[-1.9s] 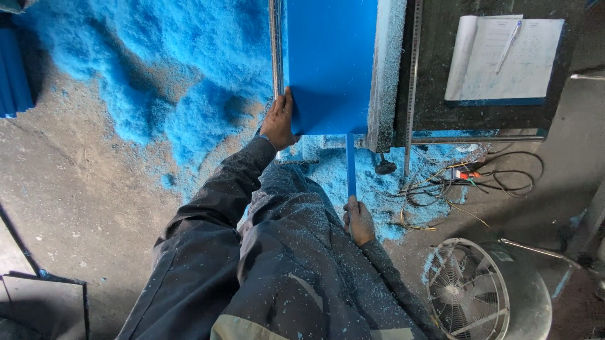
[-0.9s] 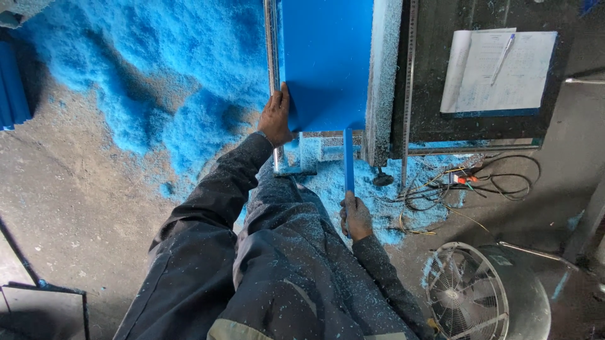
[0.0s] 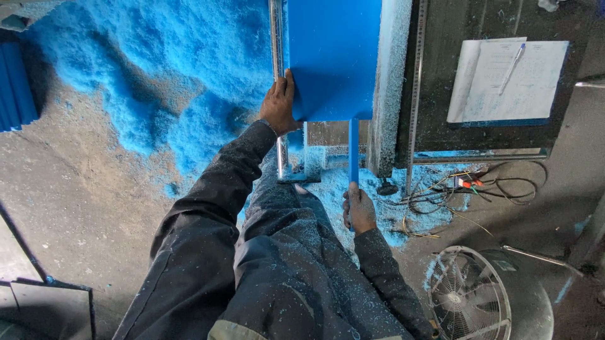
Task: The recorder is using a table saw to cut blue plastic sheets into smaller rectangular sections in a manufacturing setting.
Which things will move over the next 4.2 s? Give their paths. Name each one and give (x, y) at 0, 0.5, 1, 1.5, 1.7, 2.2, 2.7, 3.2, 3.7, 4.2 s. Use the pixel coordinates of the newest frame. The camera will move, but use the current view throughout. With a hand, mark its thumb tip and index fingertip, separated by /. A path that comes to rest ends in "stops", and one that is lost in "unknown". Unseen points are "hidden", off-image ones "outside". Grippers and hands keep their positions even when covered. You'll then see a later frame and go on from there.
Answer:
blue plastic sheet: (333, 59) (335, 54) (330, 45) (328, 47) (328, 50) (323, 46) (320, 36) (319, 24) stops
blue plastic push stick: (354, 162) (354, 157) (352, 145) (352, 138) (356, 137) (354, 135) (353, 134) (353, 128) (352, 126) (352, 122)
left hand: (302, 125)/(286, 70) (303, 117)/(287, 61) (293, 105)/(296, 38) (290, 96)/(294, 28) (287, 94)/(293, 27) (284, 94)/(289, 24) (283, 95)/(286, 23) (282, 89)/(283, 15) (281, 80)/(287, 2) (280, 74)/outside
right hand: (353, 187)/(346, 197) (352, 180)/(345, 191) (349, 168)/(343, 181) (349, 161)/(344, 176) (355, 161)/(348, 175) (354, 159)/(350, 175) (353, 157)/(345, 171) (352, 153)/(347, 168) (351, 148)/(345, 165) (350, 146)/(343, 162)

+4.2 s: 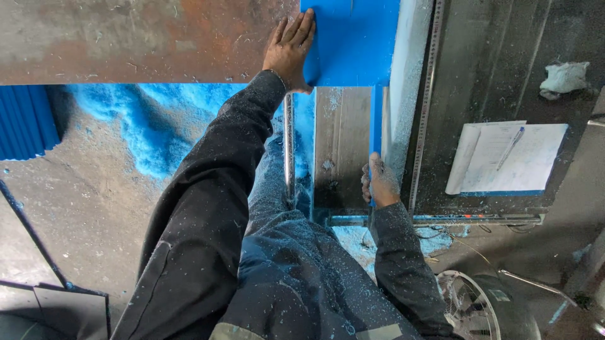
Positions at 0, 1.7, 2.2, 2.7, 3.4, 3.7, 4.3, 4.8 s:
blue plastic sheet: (349, 42) (353, 44) (350, 27) outside (253, 76) (253, 164) (285, 228) (334, 216)
blue plastic push stick: (375, 133) (378, 124) (387, 103) (399, 31) (312, 190) (307, 213) (350, 297) (374, 301)
left hand: (307, 90)/(316, 22) (307, 76)/(316, 9) unknown
right hand: (373, 156)/(366, 171) (373, 145)/(366, 163) (385, 121)/(374, 143) (402, 37)/(386, 65) (300, 227)/(301, 228) (281, 260)/(290, 244) (317, 322)/(325, 316) (341, 322)/(347, 311)

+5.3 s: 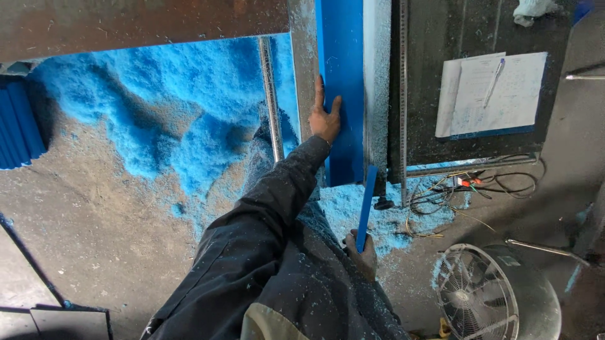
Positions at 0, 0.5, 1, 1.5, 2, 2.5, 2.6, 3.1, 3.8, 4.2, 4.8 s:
blue plastic sheet: (341, 90) (348, 92) (343, 90) (341, 89) (339, 83) (337, 82) (336, 83) (336, 82) (334, 79) (333, 76) (330, 73)
blue plastic push stick: (366, 210) (367, 221) (364, 207) (361, 207) (358, 205) (355, 202) (354, 202) (353, 201) (350, 194) (349, 188) (347, 179)
left hand: (340, 98)/(316, 77) (333, 92)/(325, 81) (346, 145)/(353, 93) (343, 145)/(350, 92) (341, 144)/(348, 91) (337, 140)/(345, 86) (337, 140)/(345, 86) (335, 137)/(344, 84) (333, 129)/(343, 82) (334, 122)/(343, 96) (335, 114)/(340, 85)
right hand: (348, 237)/(354, 233) (370, 244)/(363, 253) (368, 227)/(363, 241) (365, 228)/(361, 238) (362, 227)/(358, 238) (357, 223)/(354, 237) (356, 223)/(354, 237) (354, 221)/(352, 235) (350, 214)/(347, 231) (349, 209)/(346, 224) (346, 201)/(344, 218)

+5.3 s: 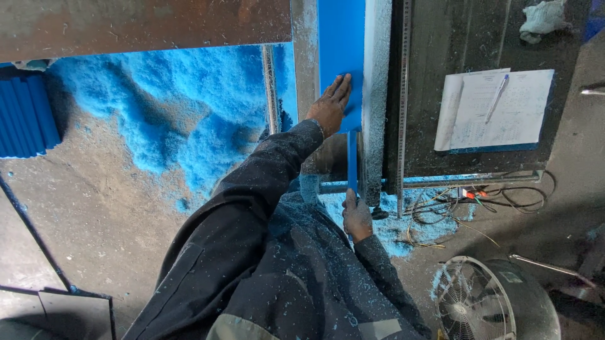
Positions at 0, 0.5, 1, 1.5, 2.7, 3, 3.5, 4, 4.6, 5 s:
blue plastic sheet: (341, 64) (345, 63) (341, 61) (340, 59) (342, 51) (341, 49) (347, 45) (350, 45) (350, 40) (353, 36)
blue plastic push stick: (352, 170) (353, 165) (351, 158) (350, 150) (347, 138) (347, 134) (352, 126) (354, 122) (354, 113) (357, 106)
left hand: (342, 114)/(351, 85) (330, 125)/(348, 105) (324, 144)/(331, 122) (323, 141)/(321, 117) (305, 179)/(303, 161) (291, 183)/(290, 168) (260, 188)/(258, 177) (240, 196)/(235, 189) stops
right hand: (349, 193)/(344, 207) (349, 186)/(345, 201) (347, 177)/(343, 193) (346, 168)/(341, 183) (344, 155)/(339, 171) (343, 150)/(337, 166) (348, 142)/(342, 162) (351, 136)/(345, 157) (351, 128)/(346, 149) (354, 120)/(346, 134)

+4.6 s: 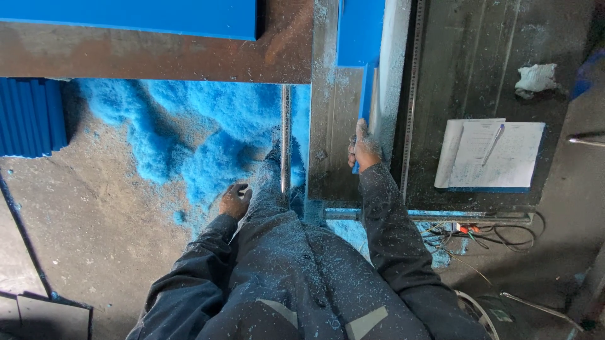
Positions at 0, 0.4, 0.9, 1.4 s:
blue plastic sheet: (360, 32) (364, 28) (372, 17) outside
blue plastic push stick: (364, 107) (367, 100) (375, 81) (380, 17)
right hand: (361, 121)/(356, 143) (364, 113)/(356, 128) (372, 93)/(365, 118) (377, 22)/(369, 47)

